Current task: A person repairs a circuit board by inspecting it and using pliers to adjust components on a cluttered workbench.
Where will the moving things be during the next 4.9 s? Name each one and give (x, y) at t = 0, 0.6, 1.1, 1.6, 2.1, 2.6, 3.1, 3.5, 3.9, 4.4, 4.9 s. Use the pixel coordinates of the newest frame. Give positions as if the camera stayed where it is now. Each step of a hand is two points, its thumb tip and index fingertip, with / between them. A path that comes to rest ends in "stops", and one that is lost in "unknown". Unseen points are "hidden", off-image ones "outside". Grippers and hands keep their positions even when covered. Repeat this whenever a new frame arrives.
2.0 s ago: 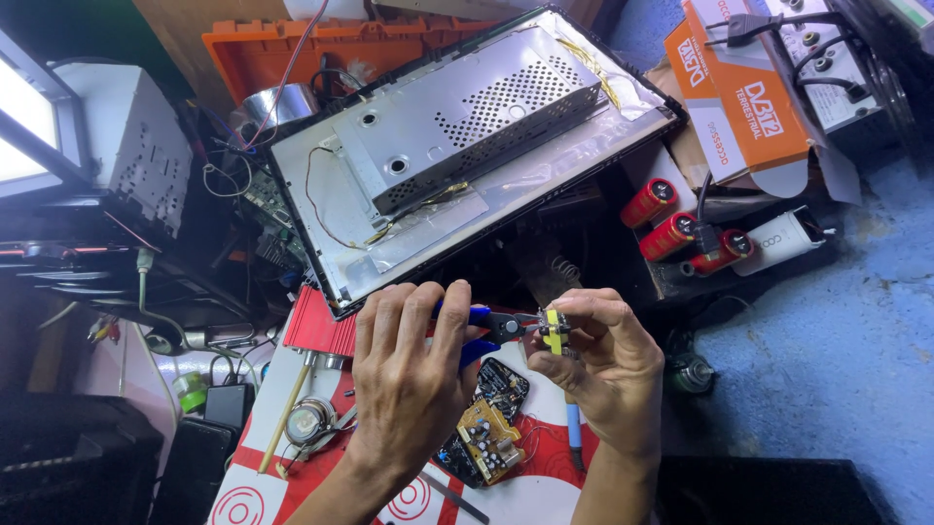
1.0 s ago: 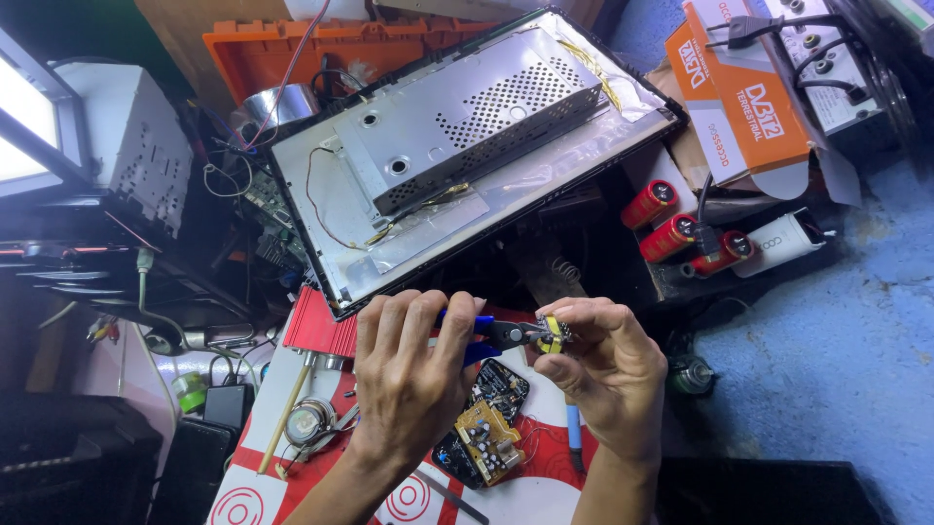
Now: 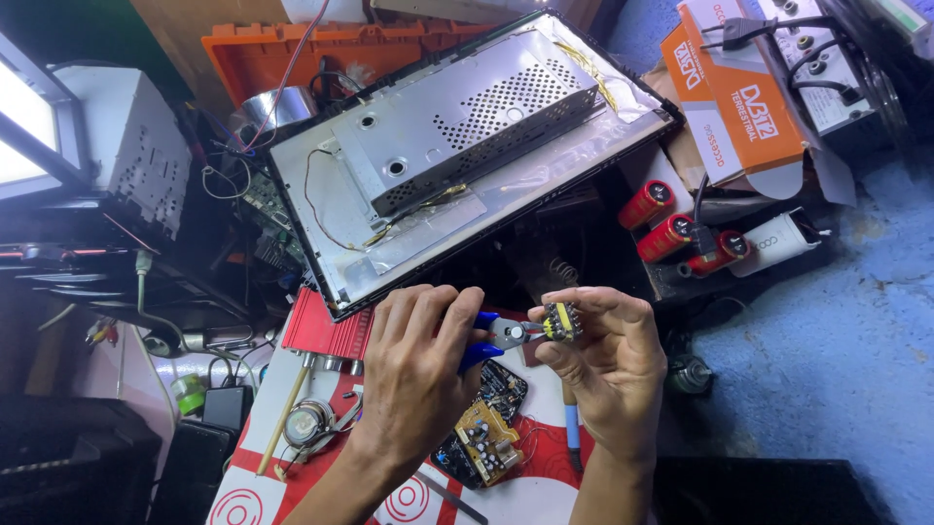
small yellow transformer: (562, 321) (553, 326) (547, 335) (550, 337) (550, 337) (555, 336) (550, 331) (557, 330) (553, 335) stops
left hand: (476, 332)/(479, 296) (471, 324)/(461, 282) (466, 321)/(460, 282) (470, 324)/(462, 289) (471, 338)/(468, 312) (476, 329)/(465, 290) (464, 321)/(457, 283) (471, 324)/(457, 283) (469, 318)/(459, 284) (475, 314)/(463, 284) (458, 310)/(462, 293)
right hand: (541, 349)/(581, 302) (570, 343)/(551, 295) (556, 357)/(541, 304) (565, 357)/(543, 301) (563, 357)/(542, 302) (571, 349)/(546, 301) (549, 362)/(547, 309) (540, 362)/(563, 309) (530, 370)/(560, 315) stops

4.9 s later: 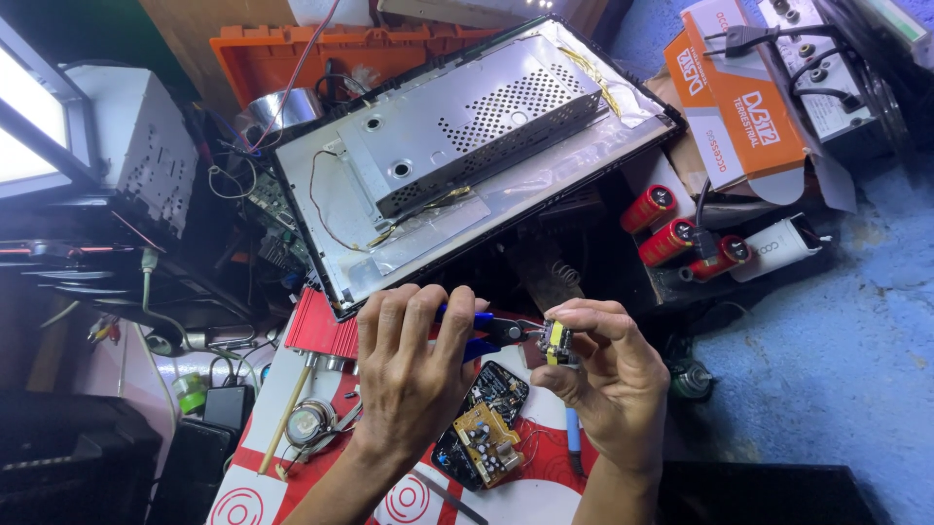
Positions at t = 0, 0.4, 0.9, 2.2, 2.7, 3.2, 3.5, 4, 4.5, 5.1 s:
left hand: (463, 309)/(467, 293) (479, 303)/(467, 297) (492, 320)/(474, 309) (475, 323)/(471, 282) (484, 321)/(466, 283) (477, 312)/(464, 302) (492, 321)/(466, 308) (472, 340)/(480, 313) (465, 347)/(465, 317) (468, 328)/(473, 291)
right hand: (535, 377)/(563, 322) (535, 377)/(563, 324) (540, 370)/(564, 321) (561, 357)/(556, 304) (560, 360)/(550, 307) (557, 361)/(548, 307) (557, 360)/(547, 306) (556, 356)/(552, 305) (536, 359)/(578, 322) (580, 350)/(568, 300)

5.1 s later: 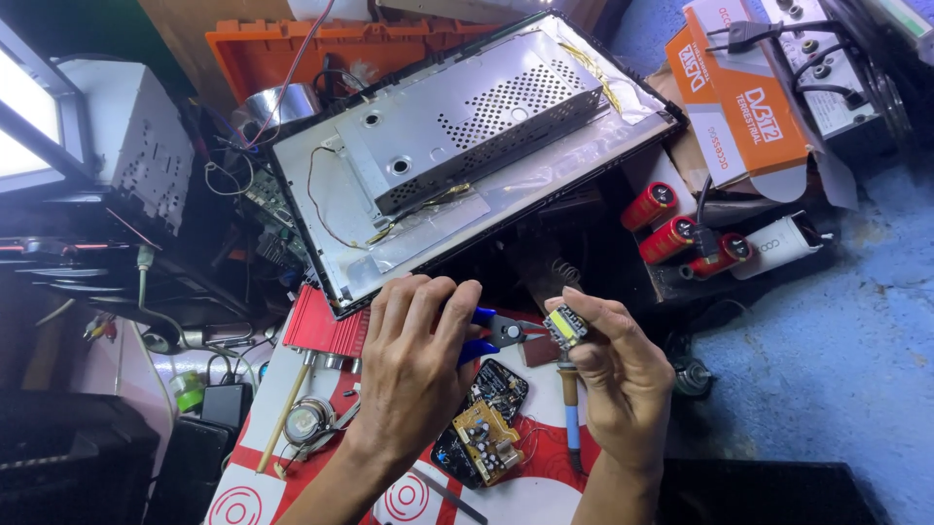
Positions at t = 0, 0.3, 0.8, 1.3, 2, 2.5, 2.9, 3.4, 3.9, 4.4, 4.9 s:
small yellow transformer: (565, 325) (569, 331) (569, 342) (560, 334) (553, 342) (550, 344) (549, 346) (548, 345) (554, 342) (551, 345) (550, 349)
left hand: (468, 325)/(474, 288) (480, 327)/(489, 298) (476, 334)/(492, 299) (455, 330)/(474, 284) (483, 308)/(471, 278) (488, 308)/(465, 280) (490, 309)/(466, 289) (491, 321)/(472, 290) (489, 304)/(465, 285) (491, 307)/(464, 293) (473, 318)/(458, 273)
right hand: (582, 348)/(569, 298) (601, 342)/(573, 312) (607, 337)/(571, 317) (550, 360)/(550, 309) (549, 365)/(540, 320) (528, 368)/(544, 314) (526, 374)/(544, 322) (528, 371)/(543, 320) (528, 362)/(551, 319) (526, 364)/(553, 323) (523, 372)/(550, 327)

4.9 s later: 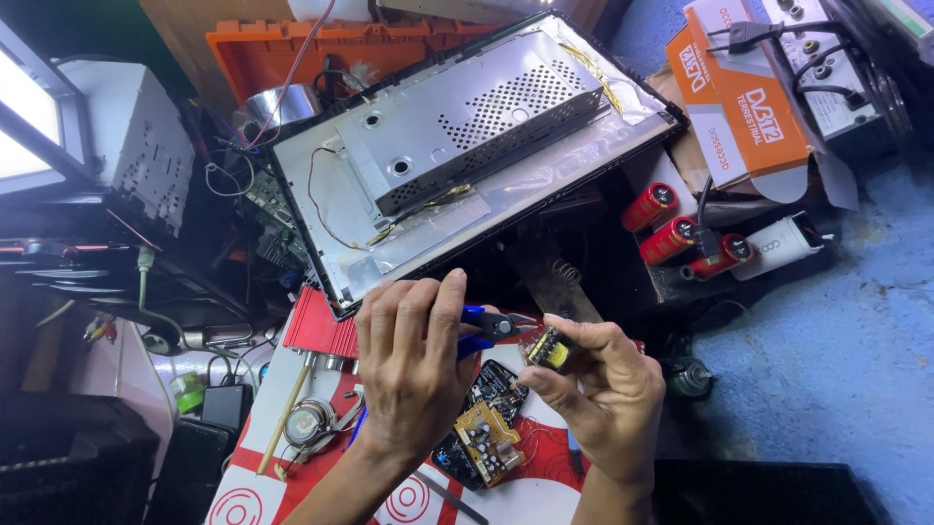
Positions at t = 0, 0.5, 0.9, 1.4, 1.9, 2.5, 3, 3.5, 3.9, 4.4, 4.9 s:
small yellow transformer: (550, 351) (553, 347) (562, 335) (563, 335) (561, 327) (561, 330) stops
left hand: (473, 320)/(458, 275) (482, 325)/(470, 277) (492, 329)/(466, 277) (491, 311)/(464, 275) (476, 321)/(469, 275) (489, 325)/(469, 276) (490, 312)/(471, 280) (495, 304)/(468, 296) (490, 317)/(473, 283) stops
right hand: (523, 374)/(551, 329) (525, 371)/(553, 323) (531, 354)/(567, 311) (535, 358)/(559, 312) (534, 351)/(563, 307) (531, 351)/(558, 306) (527, 349)/(559, 310) (525, 349)/(561, 318) (526, 350)/(561, 311) (534, 347)/(566, 309) (529, 345)/(557, 309)

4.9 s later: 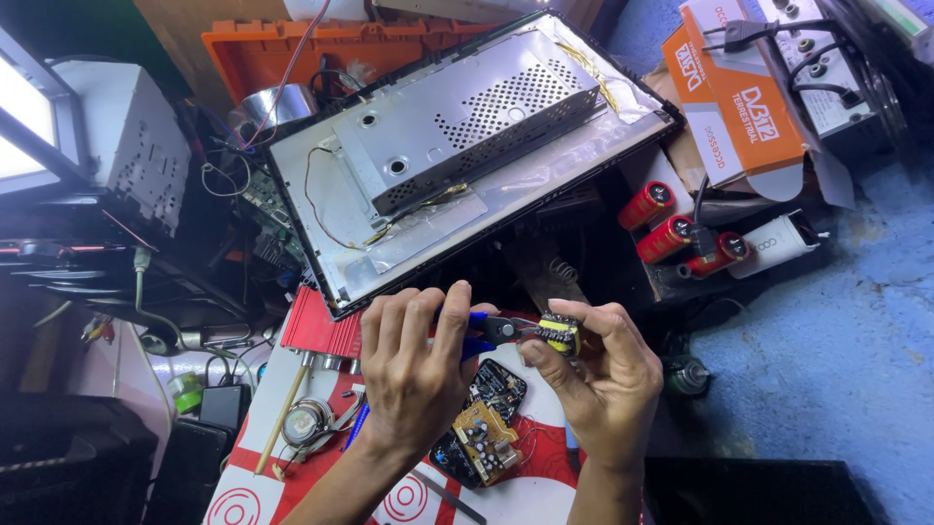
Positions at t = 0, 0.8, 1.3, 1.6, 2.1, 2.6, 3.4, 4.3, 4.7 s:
left hand: (491, 314)/(464, 284) (465, 322)/(470, 279) (473, 320)/(460, 274) (467, 321)/(462, 276) (479, 321)/(459, 274) (488, 305)/(460, 281) (490, 307)/(462, 288) (483, 328)/(459, 273) (485, 312)/(460, 276)

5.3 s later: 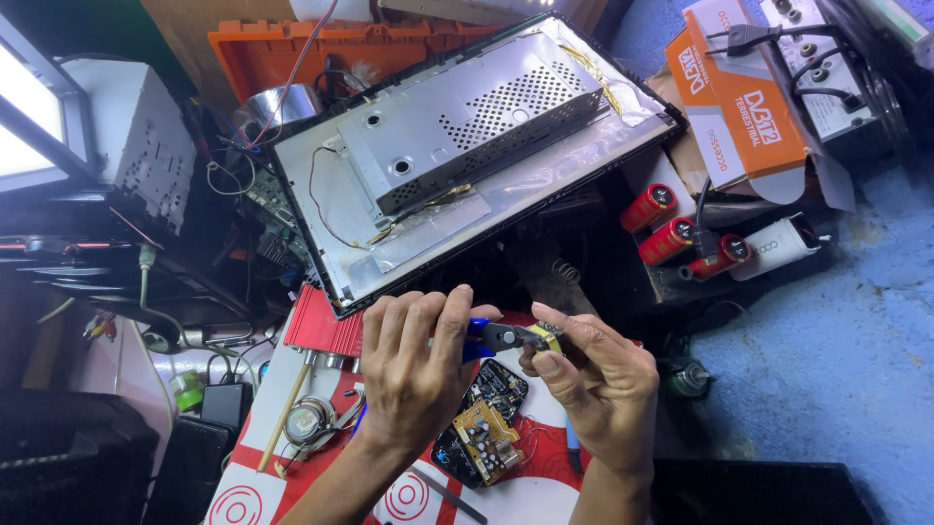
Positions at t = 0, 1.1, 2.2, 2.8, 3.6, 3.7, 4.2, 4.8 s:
small yellow transformer: (544, 343) (562, 340) (581, 327) (566, 335) (538, 333) (537, 336) (575, 333) (559, 345)
left hand: (497, 308)/(466, 287) (492, 318)/(464, 276) (474, 319)/(468, 280) (486, 323)/(474, 284) (474, 307)/(460, 272) (479, 308)/(460, 274) (464, 329)/(474, 286) (469, 331)/(475, 288)
right hand: (538, 353)/(539, 309) (526, 354)/(577, 324) (590, 349)/(584, 292) (598, 339)/(554, 312) (552, 346)/(524, 309) (557, 346)/(525, 310) (616, 327)/(562, 312) (590, 361)/(546, 311)

